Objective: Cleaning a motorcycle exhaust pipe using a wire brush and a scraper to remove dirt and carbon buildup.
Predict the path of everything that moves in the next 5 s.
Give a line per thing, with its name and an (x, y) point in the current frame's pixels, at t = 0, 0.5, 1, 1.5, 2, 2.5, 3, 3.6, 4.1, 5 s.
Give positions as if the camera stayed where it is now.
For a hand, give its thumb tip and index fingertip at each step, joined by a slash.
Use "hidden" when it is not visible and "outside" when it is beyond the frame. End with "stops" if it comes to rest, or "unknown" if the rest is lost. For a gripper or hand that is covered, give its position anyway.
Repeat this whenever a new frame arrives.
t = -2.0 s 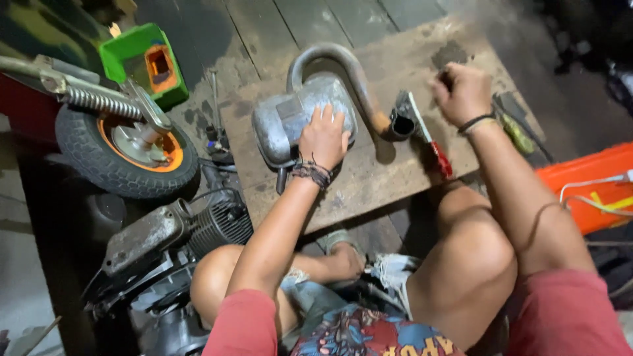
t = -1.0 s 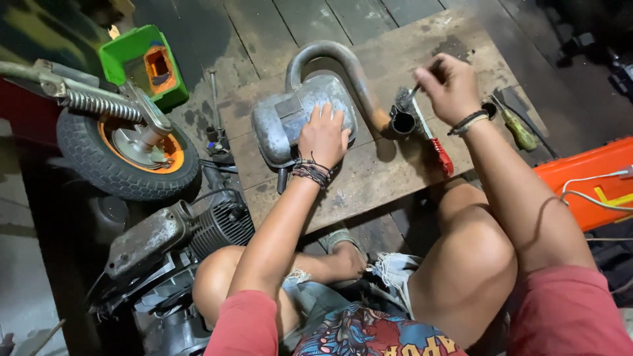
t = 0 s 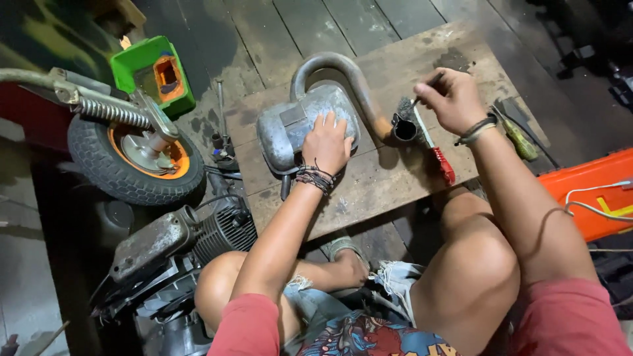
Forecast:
thin metal scraper: (428, 87) (428, 87) (423, 85) (431, 88) (457, 67) (425, 81) (441, 78) (440, 82) (426, 88) (438, 80)
right hand: (422, 81)/(423, 88) (420, 77)/(424, 84) (416, 80)/(418, 85) (417, 81)/(422, 94) (457, 52)/(455, 65) (422, 71)/(425, 81) (441, 65)/(441, 74) (435, 67)/(439, 79) (428, 72)/(431, 81) (436, 66)/(436, 78)

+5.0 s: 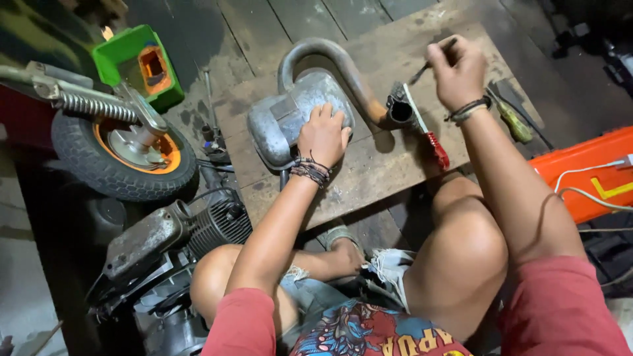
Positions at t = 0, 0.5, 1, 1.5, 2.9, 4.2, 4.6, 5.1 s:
thin metal scraper: (431, 61) (418, 69) (440, 66) (428, 59) (440, 63) (415, 70) (416, 70) (442, 68)
right hand: (429, 47)/(429, 59) (416, 55)/(417, 68) (432, 51)/(435, 63) (425, 47)/(425, 59) (432, 51)/(436, 65) (412, 58)/(414, 66) (407, 65)/(415, 74) (435, 58)/(438, 62)

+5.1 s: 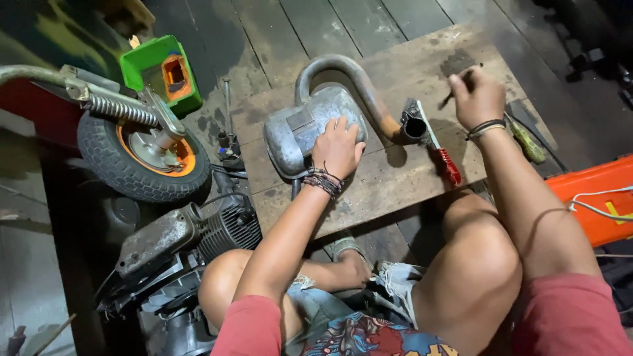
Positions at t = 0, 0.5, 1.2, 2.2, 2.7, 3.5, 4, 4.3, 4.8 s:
thin metal scraper: (456, 89) (447, 83) (459, 86) (430, 93) (448, 91) (446, 86) (431, 89) (449, 85) (432, 89)
right hand: (449, 80)/(452, 83) (444, 72)/(444, 78) (450, 74)/(451, 85) (426, 82)/(431, 92) (443, 76)/(446, 85) (444, 73)/(445, 83) (428, 78)/(428, 85) (449, 68)/(447, 81) (434, 75)/(433, 84)

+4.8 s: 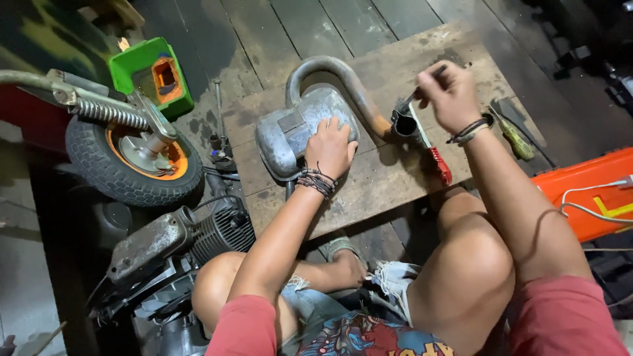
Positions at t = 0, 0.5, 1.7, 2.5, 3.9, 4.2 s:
thin metal scraper: (422, 87) (425, 89) (430, 88) (437, 83) (425, 84) (440, 82)
right hand: (424, 73)/(424, 82) (424, 76)/(426, 86) (426, 77)/(427, 83) (432, 72)/(433, 81) (425, 72)/(423, 79) (439, 68)/(436, 74)

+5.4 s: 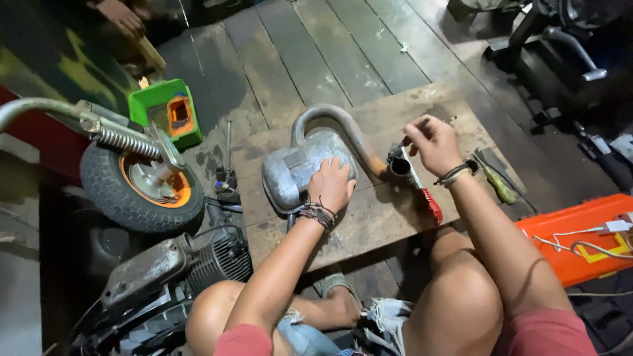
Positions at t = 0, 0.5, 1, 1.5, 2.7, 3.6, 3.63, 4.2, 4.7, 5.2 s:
thin metal scraper: (410, 136) (426, 129) (409, 137) (415, 131) (419, 132) (414, 140) (420, 135) (427, 131) (413, 135) (425, 133)
right hand: (412, 125)/(411, 130) (421, 120)/(415, 118) (410, 125)/(406, 122) (412, 121)/(408, 123) (418, 123)/(415, 126) (412, 127)/(409, 130) (416, 126)/(412, 129) (426, 120)/(421, 123) (414, 123)/(412, 125) (421, 125)/(417, 129)

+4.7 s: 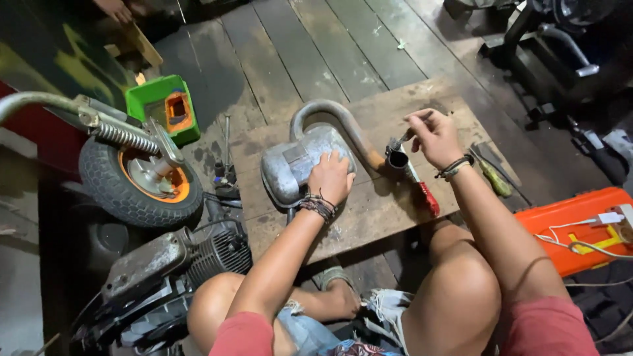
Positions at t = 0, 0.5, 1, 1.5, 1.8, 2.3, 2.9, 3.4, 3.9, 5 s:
thin metal scraper: (412, 131) (424, 128) (428, 126) (420, 127) (419, 128) (410, 132) (420, 125) (412, 129) (420, 130) (417, 131)
right hand: (413, 118)/(411, 120) (419, 120)/(416, 124) (428, 115)/(424, 120) (419, 115)/(416, 120) (419, 117)/(415, 120) (410, 121)/(406, 123) (418, 115)/(413, 115) (413, 117)/(407, 117) (419, 120)/(415, 120) (413, 123)/(409, 125)

